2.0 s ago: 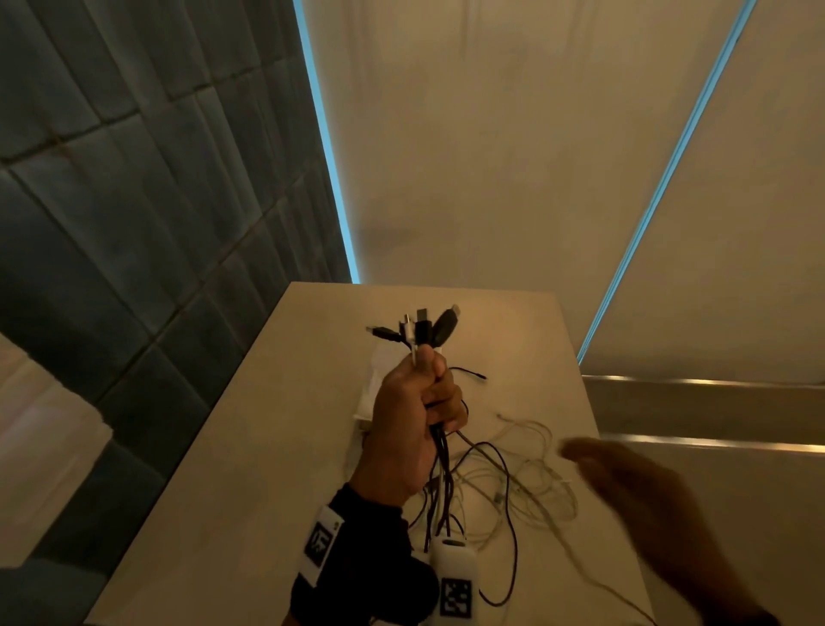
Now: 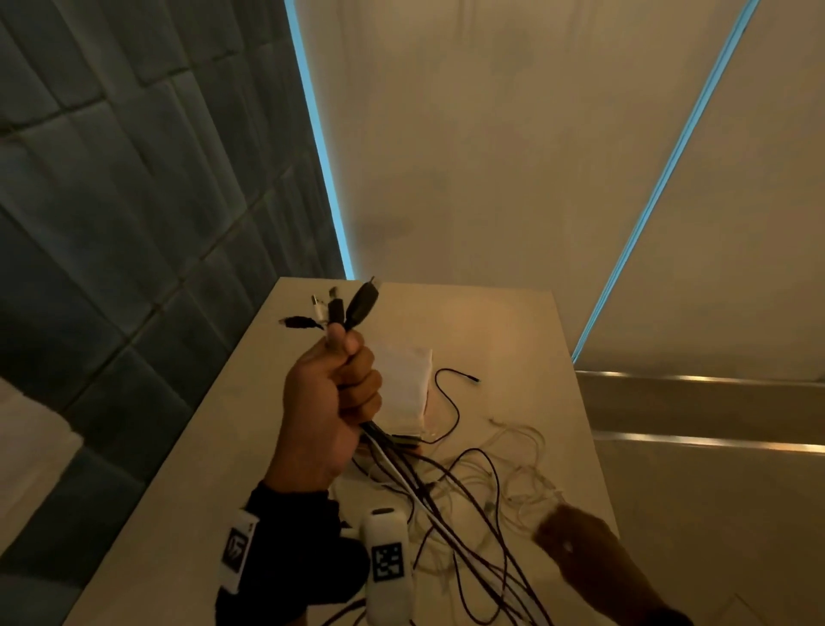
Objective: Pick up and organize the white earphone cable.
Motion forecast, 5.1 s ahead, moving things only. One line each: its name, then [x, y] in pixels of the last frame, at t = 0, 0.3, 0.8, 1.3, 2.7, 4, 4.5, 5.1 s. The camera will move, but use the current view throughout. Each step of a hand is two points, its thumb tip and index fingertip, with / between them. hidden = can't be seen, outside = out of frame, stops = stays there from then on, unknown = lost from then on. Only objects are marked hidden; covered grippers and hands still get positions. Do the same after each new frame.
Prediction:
bundle of black and white cables: [378, 441] [387, 447] [389, 453] [427, 455] [389, 454] [371, 457] [383, 447] [342, 458]
thin white cable: [496, 490] [496, 490] [462, 463] [432, 388] [419, 380] [424, 421] [402, 463] [397, 485]
left hand: [339, 328]/[350, 352] [358, 339]/[372, 363] [368, 355]/[383, 378] [420, 363]/[438, 381] [360, 355]/[386, 377] [349, 361]/[363, 382] [349, 347]/[365, 373] [300, 345]/[317, 371]
right hand: [552, 529]/[553, 545] [487, 499]/[476, 473] [472, 448]/[459, 453] [445, 395]/[440, 407] [439, 396]/[440, 410] [447, 416]/[448, 431] [419, 459]/[420, 470] [447, 483]/[446, 503]

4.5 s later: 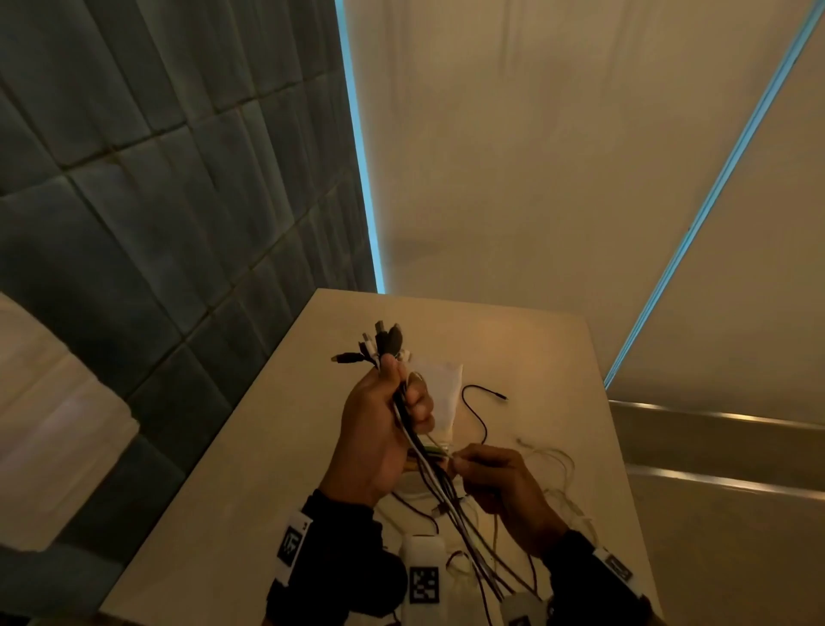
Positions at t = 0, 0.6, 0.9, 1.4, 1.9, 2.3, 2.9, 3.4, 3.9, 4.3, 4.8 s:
bundle of black and white cables: [419, 452] [380, 459] [385, 476] [398, 454] [371, 462] [384, 463] [370, 460] [368, 475] [365, 449] [356, 455] [372, 471]
thin white cable: [451, 457] [444, 479] [429, 399] [419, 448] [425, 476] [393, 401] [389, 416] [391, 407] [380, 406] [377, 407] [376, 399]
left hand: [391, 354]/[406, 380] [346, 349]/[362, 375] [365, 374]/[383, 393] [367, 356]/[382, 385] [344, 357]/[358, 383] [358, 367]/[393, 383] [323, 348]/[338, 376] [332, 361]/[346, 390] [318, 351]/[333, 374] [310, 352]/[327, 377] [338, 375]/[366, 391]
right hand: [451, 469]/[450, 481] [474, 500]/[472, 520] [442, 412]/[444, 427] [436, 461]/[432, 484] [451, 489]/[450, 511] [406, 416]/[408, 429] [437, 478]/[437, 501] [421, 422]/[423, 432] [409, 459]/[404, 475] [435, 488]/[435, 512] [394, 413]/[393, 424]

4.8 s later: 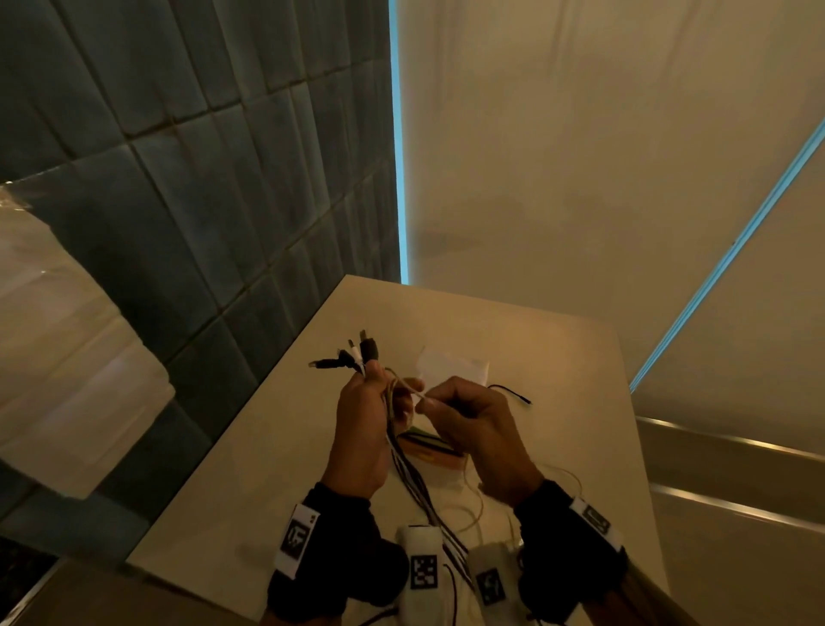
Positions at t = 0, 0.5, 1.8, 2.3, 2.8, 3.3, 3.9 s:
bundle of black and white cables: [401, 461] [404, 441] [402, 441] [394, 453] [408, 435] [392, 440] [414, 446]
thin white cable: [410, 390] [419, 394] [417, 395] [403, 406] [414, 388] [404, 389] [412, 387]
left hand: [373, 362]/[400, 381] [368, 337]/[380, 362] [369, 339]/[379, 362] [363, 351]/[375, 371] [370, 343]/[386, 357] [358, 345]/[367, 368] [383, 351]/[418, 372]
right hand: [428, 405]/[426, 416] [453, 456]/[452, 481] [446, 457]/[445, 481] [452, 438]/[454, 454] [426, 431]/[423, 440] [439, 467]/[428, 482] [425, 395]/[422, 401]

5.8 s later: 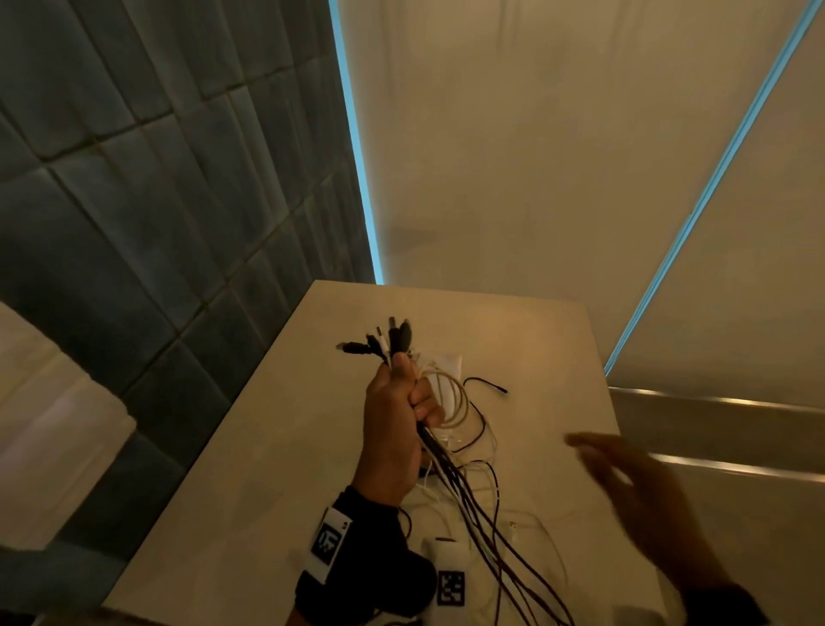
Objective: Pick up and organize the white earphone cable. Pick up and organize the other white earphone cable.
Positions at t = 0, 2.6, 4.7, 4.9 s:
bundle of black and white cables: hidden [415, 450] [394, 455] [382, 454]
thin white cable: hidden [476, 487] [474, 493] [413, 461]

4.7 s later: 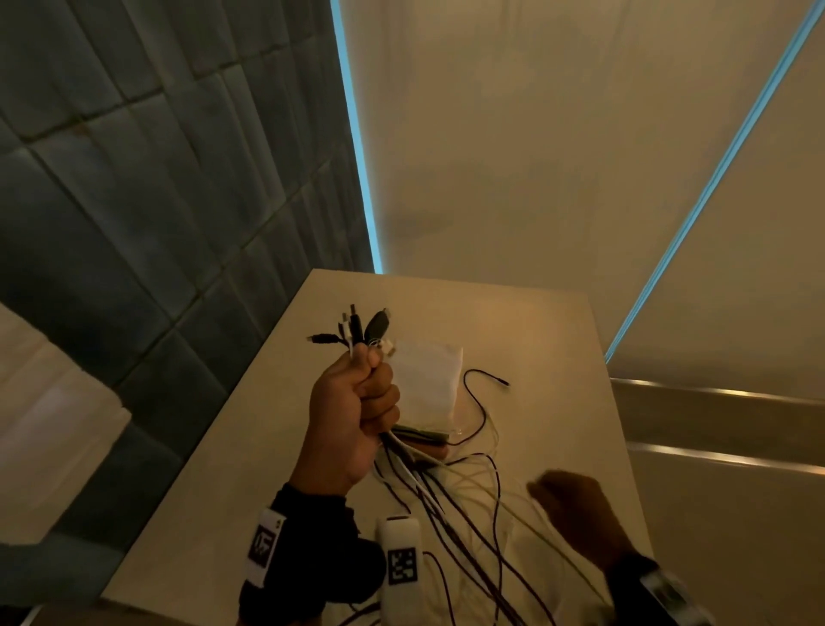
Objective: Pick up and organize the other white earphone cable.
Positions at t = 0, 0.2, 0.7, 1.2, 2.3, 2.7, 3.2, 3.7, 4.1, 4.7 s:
bundle of black and white cables: [397, 452] [384, 450] [371, 458] [408, 460] [374, 439] [371, 448] [384, 437] [359, 446] [363, 452] [372, 442]
thin white cable: [480, 490] [416, 458] hidden hidden hidden hidden hidden hidden hidden hidden
thin black data cable: [472, 439] [472, 439] [450, 439] [403, 405] [403, 460] [388, 374] [371, 440] [398, 477] [384, 414] [350, 473]
left hand: [363, 346]/[371, 365] [352, 351]/[362, 369] [340, 363]/[352, 378] [420, 368]/[427, 377] [338, 328]/[358, 361] [345, 342]/[371, 367] [347, 331]/[368, 360] [325, 340]/[342, 367] [336, 347]/[359, 371] [333, 333]/[355, 362]
right hand: [545, 487]/[550, 509] [462, 451]/[454, 458] [445, 481]/[437, 459] [424, 399]/[429, 414] [451, 449]/[454, 472] [436, 382]/[434, 396] [420, 421]/[428, 446] [447, 457]/[449, 477] [441, 394]/[436, 413] [418, 429]/[423, 451]

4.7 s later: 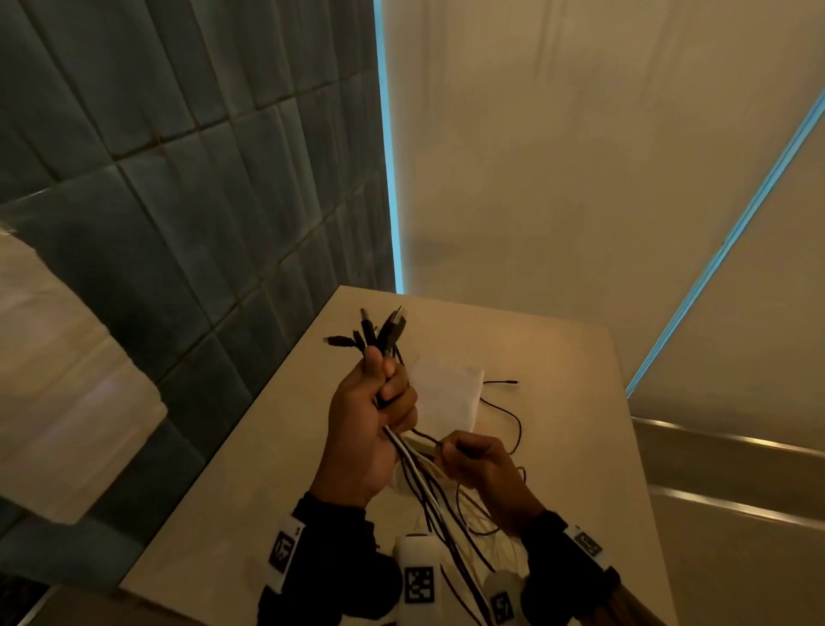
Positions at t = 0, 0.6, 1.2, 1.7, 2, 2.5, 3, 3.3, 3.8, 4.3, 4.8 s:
bundle of black and white cables: [404, 452] [385, 455] [385, 471] [400, 458] [389, 457] [374, 464] [401, 459] [393, 464] [382, 461] [400, 467] [391, 464]
thin black data cable: [441, 444] [448, 468] [427, 393] [424, 413] [413, 414] [417, 414] [414, 405] [414, 414] [398, 416] [410, 404] [409, 406]
left hand: [373, 347]/[392, 375] [357, 356]/[372, 385] [371, 372]/[391, 392] [367, 354]/[385, 383] [356, 355]/[374, 384] [346, 369]/[360, 393] [371, 359]/[388, 387] [365, 364]/[381, 392] [352, 357]/[368, 385] [376, 370]/[397, 385] [356, 354]/[372, 381]
right hand: [442, 446]/[446, 467] [441, 477]/[442, 499] [437, 411]/[435, 431] [431, 455]/[441, 478] [434, 479]/[433, 501] [440, 430]/[441, 445] [416, 440]/[414, 454] [423, 458]/[424, 476] [450, 480]/[446, 498] [418, 427]/[425, 438] [430, 449]/[431, 471]

